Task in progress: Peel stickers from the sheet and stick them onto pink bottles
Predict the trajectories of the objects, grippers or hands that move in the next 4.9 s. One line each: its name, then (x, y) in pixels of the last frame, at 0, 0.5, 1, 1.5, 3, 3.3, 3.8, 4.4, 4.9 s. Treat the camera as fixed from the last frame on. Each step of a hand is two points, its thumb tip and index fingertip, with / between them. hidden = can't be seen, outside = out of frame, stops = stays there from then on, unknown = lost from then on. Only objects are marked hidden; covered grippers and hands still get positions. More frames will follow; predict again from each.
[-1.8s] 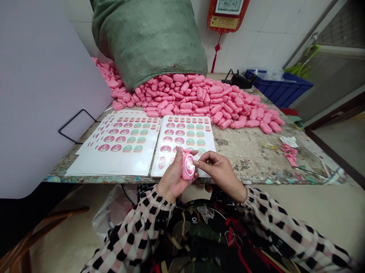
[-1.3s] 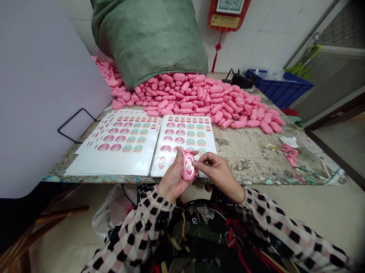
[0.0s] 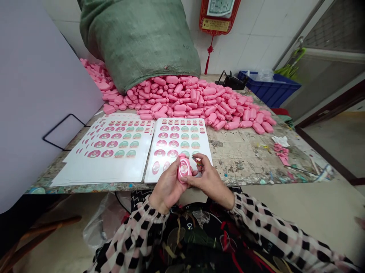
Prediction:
pink plastic bottle: (184, 169) (150, 195) hidden hidden hidden hidden hidden hidden hidden
pink plastic bottle: hidden hidden hidden (179, 170) (170, 171) stops
oval pink sticker: (184, 168) (150, 198) hidden hidden hidden hidden hidden hidden hidden
small metal blade: (200, 154) (202, 147) hidden hidden (183, 166) (183, 169) (183, 168) (181, 161) (181, 164)
left hand: (181, 158)/(188, 158) (160, 187)/(157, 182) (118, 230)/(113, 227) (179, 188)/(180, 172) (174, 177)/(174, 166) (174, 177)/(174, 165) (173, 177)/(174, 166) (174, 177)/(174, 167) (173, 178)/(174, 163)
right hand: (184, 178)/(193, 156) (203, 148)/(202, 148) (217, 130)/(219, 127) (185, 169)/(189, 168) (185, 166)/(186, 167) (185, 170)/(185, 171) (185, 170)/(185, 170) (183, 162)/(183, 162) (183, 165)/(184, 166)

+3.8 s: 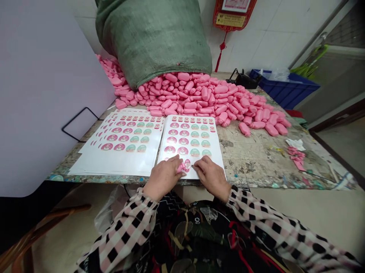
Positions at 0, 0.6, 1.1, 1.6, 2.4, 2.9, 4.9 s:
pink plastic bottle: (180, 168) (180, 167) (179, 166) (179, 166) (170, 162) (186, 168) hidden
oval pink sticker: (187, 165) (187, 165) (187, 165) (187, 165) (191, 158) (188, 169) hidden
small metal blade: (193, 165) (191, 158) (191, 161) hidden hidden hidden hidden
left hand: (183, 174)/(184, 163) (184, 173)/(184, 164) (183, 174)/(184, 159) (182, 174)/(184, 158) (178, 162)/(179, 156) (180, 153)/(193, 156) unknown
right hand: (195, 167)/(195, 167) (193, 159)/(193, 159) (194, 162)/(194, 163) (190, 163)/(194, 165) (196, 158)/(199, 160) (194, 168)/(199, 169) (255, 122)/(250, 121)

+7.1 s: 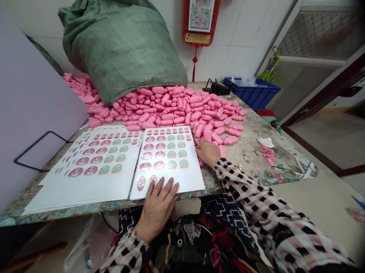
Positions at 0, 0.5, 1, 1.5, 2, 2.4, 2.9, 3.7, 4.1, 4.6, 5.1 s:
pink plastic bottle: hidden (169, 185) (131, 196) (145, 191) stops
small metal blade: hidden hidden (165, 178) (159, 176) (159, 176) (159, 177) (159, 179) (157, 188) (158, 189) (159, 185) (159, 178)
left hand: (175, 197)/(180, 185) (165, 183)/(169, 173) (139, 194)/(139, 192) (146, 195)/(146, 188) (148, 196)/(145, 190) (148, 196)/(147, 186) (150, 195)/(147, 187) (150, 195)/(149, 184) (149, 195)/(150, 183) (149, 196)/(149, 182) (150, 196)/(150, 185)
right hand: (199, 148)/(199, 143) (176, 186)/(173, 184) (168, 177)/(167, 179) (160, 176)/(163, 175) (161, 177)/(163, 177) (161, 176)/(163, 176) (161, 180)/(163, 180) (160, 189)/(160, 190) (160, 190)/(162, 190) (161, 185)/(164, 186) (161, 179)/(162, 179)

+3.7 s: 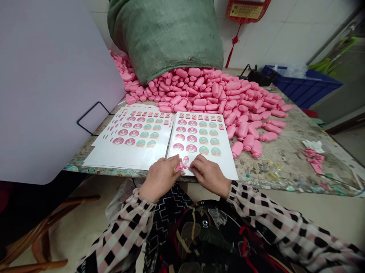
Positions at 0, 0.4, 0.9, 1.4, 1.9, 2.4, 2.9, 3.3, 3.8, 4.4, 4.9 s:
pink plastic bottle: (179, 167) (178, 167) (178, 168) (179, 167) (178, 167) (177, 167) (177, 166) (176, 166) (172, 175) (190, 169) (192, 170)
oval pink sticker: (186, 162) (186, 162) (186, 162) (186, 162) (186, 162) (186, 162) (186, 162) (191, 157) (194, 157) (192, 169) (193, 170)
small metal blade: (189, 168) (190, 168) (191, 165) (191, 159) (190, 156) (190, 159) hidden hidden hidden hidden hidden
left hand: (182, 172)/(181, 163) (182, 172)/(182, 161) (182, 172)/(182, 160) (182, 173)/(182, 163) (182, 172)/(182, 164) (182, 172)/(183, 159) (182, 172)/(183, 157) (183, 172)/(184, 157) (168, 157)/(181, 159) (186, 152)/(199, 153) (186, 151)/(201, 153)
right hand: (193, 169)/(192, 170) (193, 169)/(193, 170) (194, 166)/(195, 167) (193, 160)/(194, 161) (192, 156)/(193, 157) (193, 160)/(194, 161) (190, 160)/(194, 161) (195, 156)/(199, 159) (198, 155)/(203, 158) (199, 167)/(204, 170) (199, 168)/(203, 170)

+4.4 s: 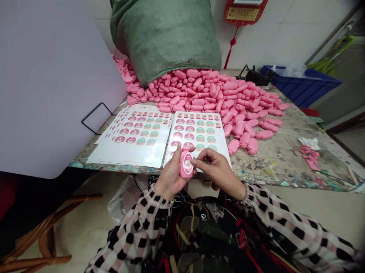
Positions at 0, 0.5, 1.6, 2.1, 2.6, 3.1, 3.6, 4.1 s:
pink plastic bottle: (186, 164) (187, 164) (154, 184) hidden hidden hidden hidden hidden
pink plastic bottle: hidden hidden hidden hidden (203, 159) (159, 172) (172, 180) (174, 180)
oval pink sticker: (188, 163) (189, 164) (154, 191) hidden hidden hidden hidden hidden
small metal blade: hidden hidden (223, 150) (209, 151) (196, 152) (184, 153) (179, 153) (178, 155)
left hand: (182, 147)/(195, 149) (182, 147)/(196, 149) (161, 174)/(161, 173) (133, 191)/(135, 186) (189, 161)/(191, 150) (166, 170)/(166, 167) (172, 180)/(177, 165) (172, 180)/(178, 165)
right hand: (194, 161)/(199, 164) (194, 163)/(198, 165) (223, 151)/(223, 152) (238, 152)/(230, 146) (205, 160)/(204, 152) (186, 153)/(184, 153) (180, 153)/(182, 153) (181, 154)/(182, 156)

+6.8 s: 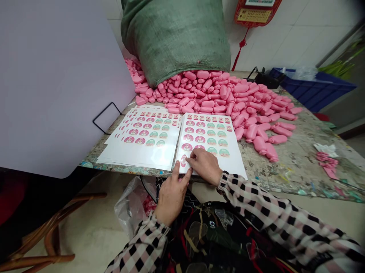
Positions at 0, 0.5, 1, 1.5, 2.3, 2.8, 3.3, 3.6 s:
pink plastic bottle: hidden hidden (165, 185) (197, 169) (200, 169) (201, 175) (160, 198) hidden
oval pink sticker: (184, 161) (183, 158) (189, 154) (199, 169) (201, 171) (203, 176) (156, 203) hidden
small metal blade: hidden hidden hidden hidden hidden hidden (231, 165) (244, 143)
left hand: (183, 183)/(191, 168) (183, 183)/(191, 169) (174, 182)/(171, 171) (192, 150)/(204, 152) (196, 150)/(208, 152) (215, 183)/(211, 162) (160, 183)/(164, 186) (143, 201)/(138, 200)
right hand: (188, 158)/(193, 160) (185, 154)/(192, 154) (193, 154)/(199, 155) (207, 166)/(212, 167) (207, 169)/(211, 169) (210, 174)/(212, 176) (228, 166)/(231, 168) (245, 146)/(242, 144)

